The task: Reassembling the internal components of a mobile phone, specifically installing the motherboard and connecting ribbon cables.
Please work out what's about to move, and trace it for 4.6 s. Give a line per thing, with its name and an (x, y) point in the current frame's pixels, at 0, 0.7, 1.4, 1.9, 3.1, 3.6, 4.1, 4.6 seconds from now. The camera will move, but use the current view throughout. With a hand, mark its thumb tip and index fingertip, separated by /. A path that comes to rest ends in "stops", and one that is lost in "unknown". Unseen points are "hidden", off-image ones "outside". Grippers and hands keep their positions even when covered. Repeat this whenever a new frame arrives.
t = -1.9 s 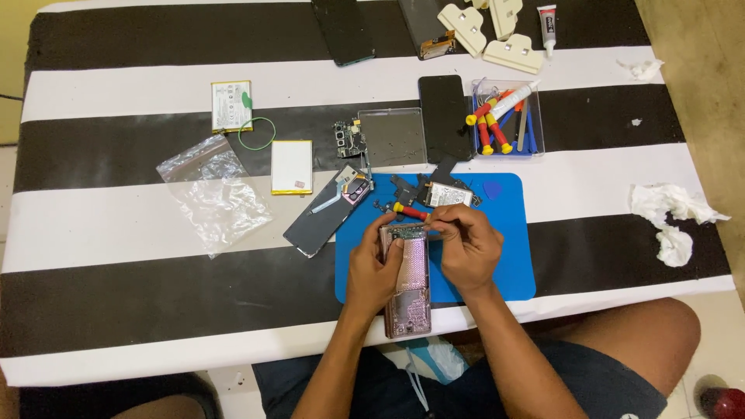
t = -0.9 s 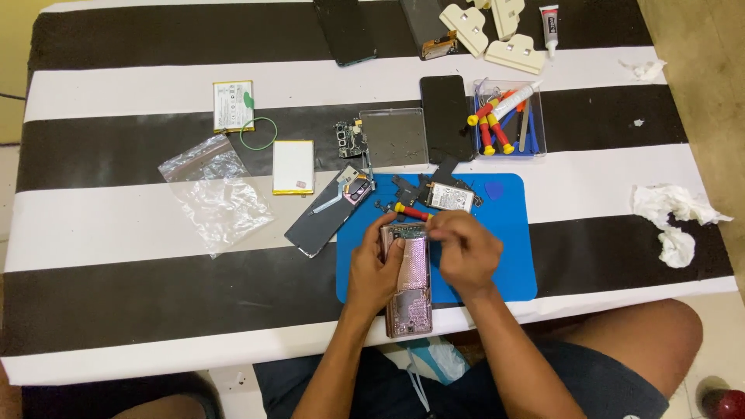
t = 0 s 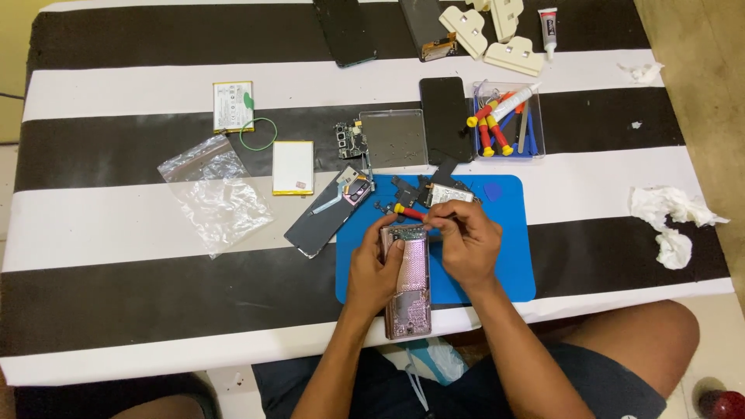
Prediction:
thin black metal-tipped tool: (441, 220) (443, 226) (461, 229) (424, 262) (420, 279) (415, 281) (439, 254) (445, 248)
left hand: (402, 241)/(397, 214) (402, 242)/(397, 215) (403, 243)/(400, 216) (388, 238)/(401, 216) stops
right hand: (435, 208)/(437, 213) (435, 212)/(437, 216) (457, 223)/(465, 225) (425, 264)/(438, 263) (411, 274)/(413, 270) (407, 272)/(410, 271) (426, 247)/(422, 241) (434, 245)/(427, 239)

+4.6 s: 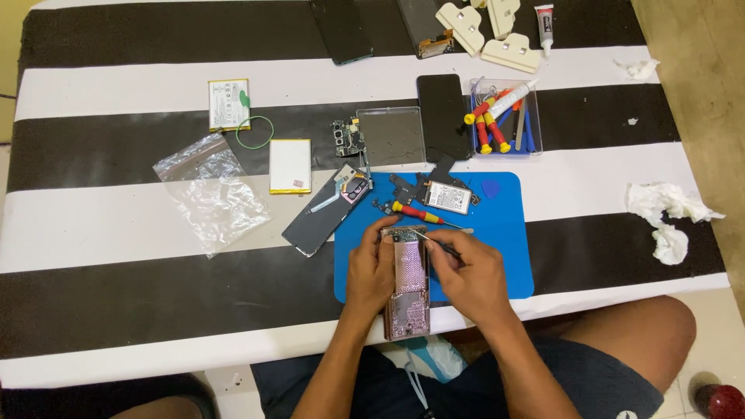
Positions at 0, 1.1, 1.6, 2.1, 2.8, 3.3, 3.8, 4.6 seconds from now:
thin black metal-tipped tool: (443, 246) (450, 244) (444, 248) (449, 241) (457, 238) (453, 220) (448, 213) (451, 207)
right hand: (433, 242)/(426, 236) (438, 238)/(431, 237) (431, 239)/(425, 240) (435, 233)/(428, 231) (443, 235)/(433, 233) (442, 223)/(442, 230) (433, 211)/(432, 219) (439, 207)/(437, 215)

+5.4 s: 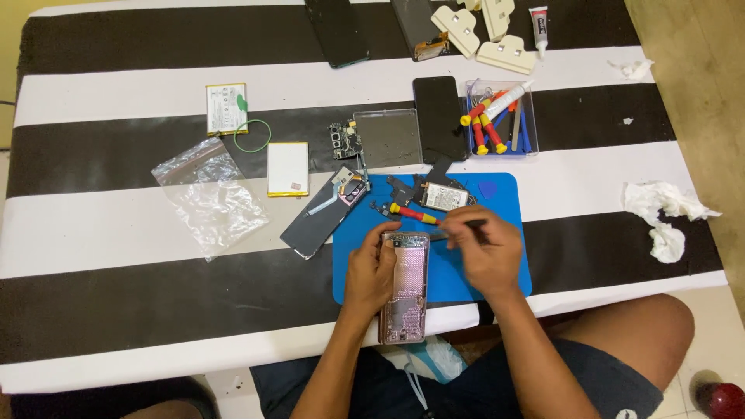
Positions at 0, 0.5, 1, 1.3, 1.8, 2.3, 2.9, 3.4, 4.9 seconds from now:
thin black metal-tipped tool: (463, 226) (456, 235) (456, 232) (455, 234) (444, 221) (430, 249) (427, 256) (435, 241) (433, 243)
right hand: (452, 218)/(447, 226) (450, 226)/(443, 232) (448, 221)/(444, 229) (449, 222)/(445, 230) (435, 217)/(443, 216) (416, 237)/(426, 245) (409, 242)/(419, 255) (418, 229)/(427, 237) (408, 230)/(418, 241)

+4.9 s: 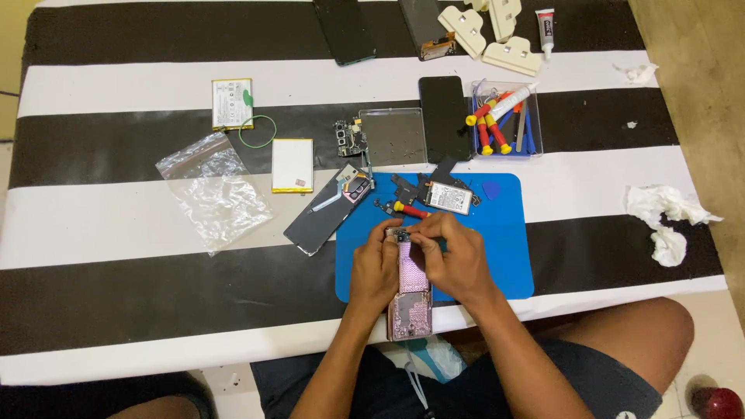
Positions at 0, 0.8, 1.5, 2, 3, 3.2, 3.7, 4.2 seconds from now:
thin black metal-tipped tool: (436, 241) (440, 242) (438, 247) (432, 213) (453, 247) (451, 248) (443, 247) (458, 240)
right hand: (412, 228)/(422, 239) (423, 229)/(430, 240) (417, 232)/(423, 243) (415, 215)/(423, 216) (439, 237)/(446, 246) (435, 237)/(443, 246) (425, 237)/(434, 247) (442, 229)/(448, 240)

